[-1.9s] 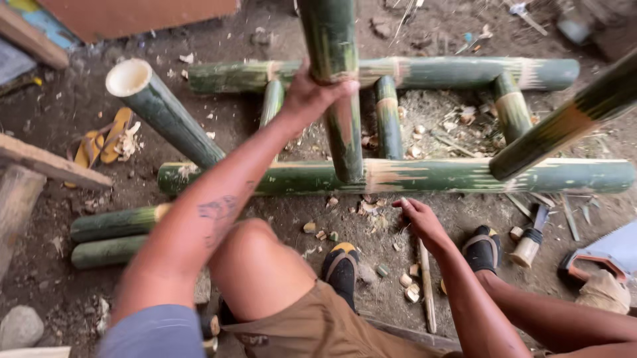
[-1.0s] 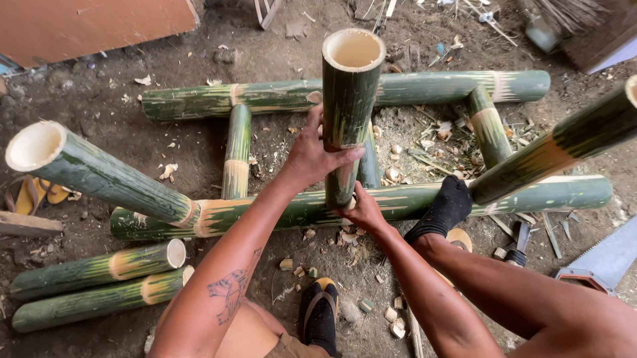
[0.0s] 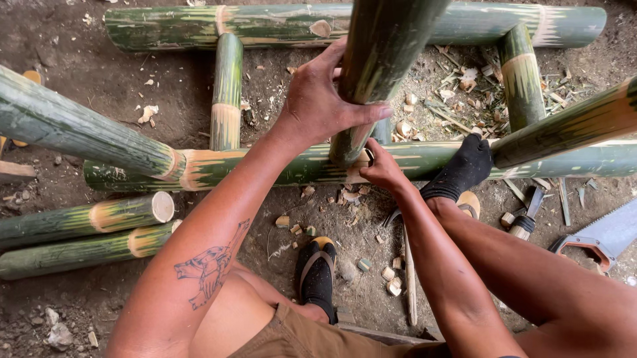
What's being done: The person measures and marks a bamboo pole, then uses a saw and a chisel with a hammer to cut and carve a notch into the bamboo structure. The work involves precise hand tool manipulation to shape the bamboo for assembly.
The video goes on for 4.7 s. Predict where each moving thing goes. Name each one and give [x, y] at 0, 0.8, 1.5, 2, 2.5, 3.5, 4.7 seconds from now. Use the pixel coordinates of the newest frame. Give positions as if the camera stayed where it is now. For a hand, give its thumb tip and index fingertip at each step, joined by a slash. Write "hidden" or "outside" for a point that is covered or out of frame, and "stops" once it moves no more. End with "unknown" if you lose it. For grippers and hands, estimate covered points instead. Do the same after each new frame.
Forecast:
green bamboo pole with tapered end: [373, 75] [382, 76] [384, 82] [381, 84] [381, 92] [436, 87] [442, 229]
left hand: [389, 114]/[368, 42] [393, 120]/[370, 48] [391, 128]/[369, 53] [390, 130]/[368, 54] [387, 136]/[366, 62] [426, 143]/[389, 83] [608, 301]/[553, 209]
right hand: [357, 169]/[356, 132] [353, 170]/[353, 134] [347, 173]/[352, 142] [341, 175]/[350, 145] [343, 178]/[353, 153] [357, 183]/[359, 170] [458, 242]/[467, 221]

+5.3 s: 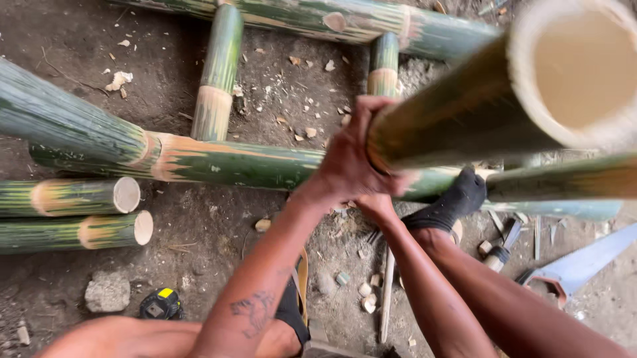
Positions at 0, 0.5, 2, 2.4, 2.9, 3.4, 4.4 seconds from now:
green bamboo pole with tapered end: [458, 119] [374, 89] [400, 105] [414, 97] [417, 110] [414, 111] [357, 74]
left hand: [421, 182]/[387, 102] [373, 155]/[348, 77] [380, 160]/[350, 91] [391, 160]/[362, 92] [393, 169]/[362, 100] [388, 170]/[360, 100] [370, 130]/[346, 69]
right hand: [341, 186]/[349, 171] [315, 175]/[328, 154] [341, 178]/[336, 153] [380, 124]/[369, 122] [338, 108]/[331, 109] [325, 109]/[320, 105] [316, 132]/[313, 120]

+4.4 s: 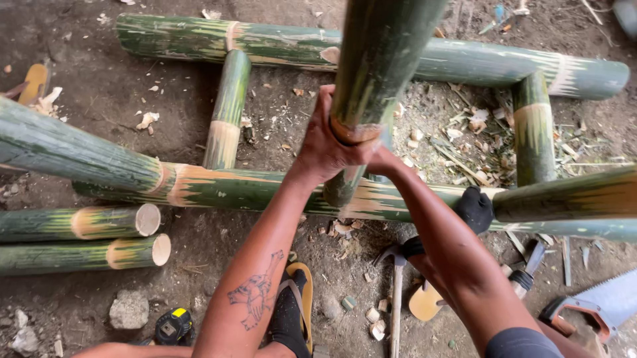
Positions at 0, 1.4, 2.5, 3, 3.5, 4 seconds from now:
green bamboo pole with tapered end: [363, 99] [379, 147] [411, 125] [409, 144] [382, 200] [358, 212]
left hand: [378, 150]/[354, 96] [383, 192]/[357, 131] [400, 174]/[373, 118] [399, 189]/[371, 128] [381, 211]/[363, 153] [363, 204]/[357, 161]
right hand: [334, 156]/[331, 144] [363, 184]/[365, 183] [313, 174]/[320, 170] [303, 179]/[311, 173] [313, 180]/[325, 168] [312, 181]/[321, 172]

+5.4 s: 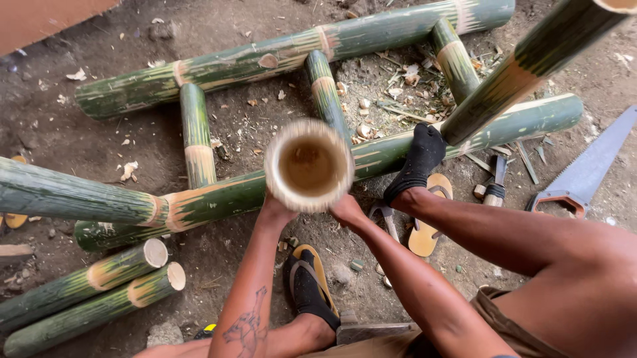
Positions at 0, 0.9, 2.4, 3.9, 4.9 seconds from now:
green bamboo pole with tapered end: [307, 171] [549, 58] [622, 197] [635, 235] [627, 240]
small blue pen: hidden [576, 103] [516, 289] stops
machete with dark wrapped handle: hidden hidden [563, 342] [627, 318] [636, 319]
left hand: [316, 188]/[304, 144] [579, 98]/[551, 45] [633, 247]/outside outside [626, 279]/outside
right hand: [317, 192]/[316, 195] [575, 127]/[576, 116] [517, 305]/[523, 311] [576, 338]/[589, 351] [570, 327]/[575, 336]

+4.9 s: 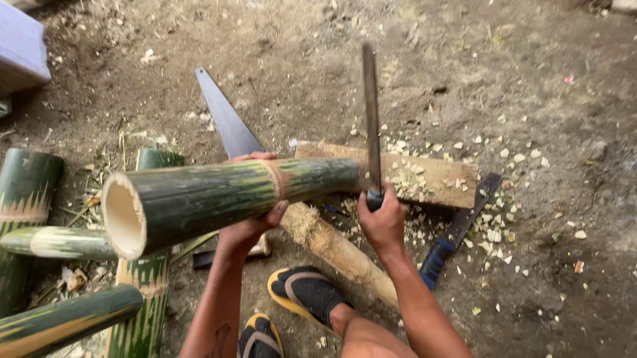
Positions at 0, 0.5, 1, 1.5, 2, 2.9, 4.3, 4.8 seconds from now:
green bamboo pole with tapered end: [244, 194] [230, 181] [242, 187] [252, 185] [256, 182] [249, 178] [250, 179] [244, 178]
machete with dark wrapped handle: [373, 134] [359, 161] [368, 147] [368, 150] [364, 156] [365, 155] [374, 160] [375, 158]
left hand: [287, 203]/[257, 158] [253, 182]/[220, 162] [286, 185]/[253, 157] [296, 187]/[267, 155] [298, 185]/[265, 151] [293, 178]/[261, 150] [284, 192]/[260, 148] [280, 191]/[259, 148]

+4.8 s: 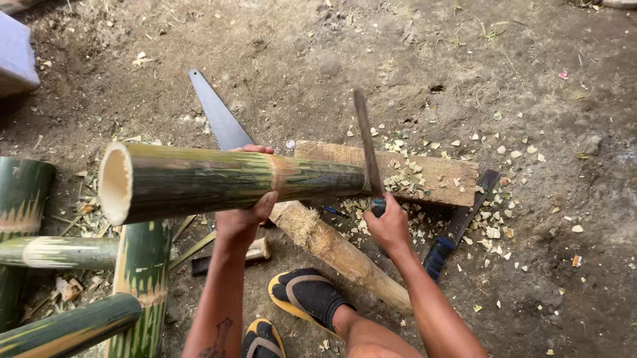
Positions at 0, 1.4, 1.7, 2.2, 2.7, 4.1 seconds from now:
green bamboo pole with tapered end: [239, 181] [246, 157] [234, 158] [231, 163] [235, 159] [246, 153]
machete with dark wrapped handle: [370, 157] [365, 156] [382, 139] [365, 147] [367, 157] [402, 133]
left hand: [277, 193]/[253, 150] [279, 150]/[219, 145] [260, 147]/[207, 147] [247, 149]/[210, 152] [249, 144]/[205, 146] [268, 157]/[239, 126]
right hand: [368, 209]/[376, 202] [360, 204]/[370, 198] [363, 204]/[369, 200] [361, 202]/[367, 201] [354, 204]/[361, 204] [382, 202]/[391, 201]

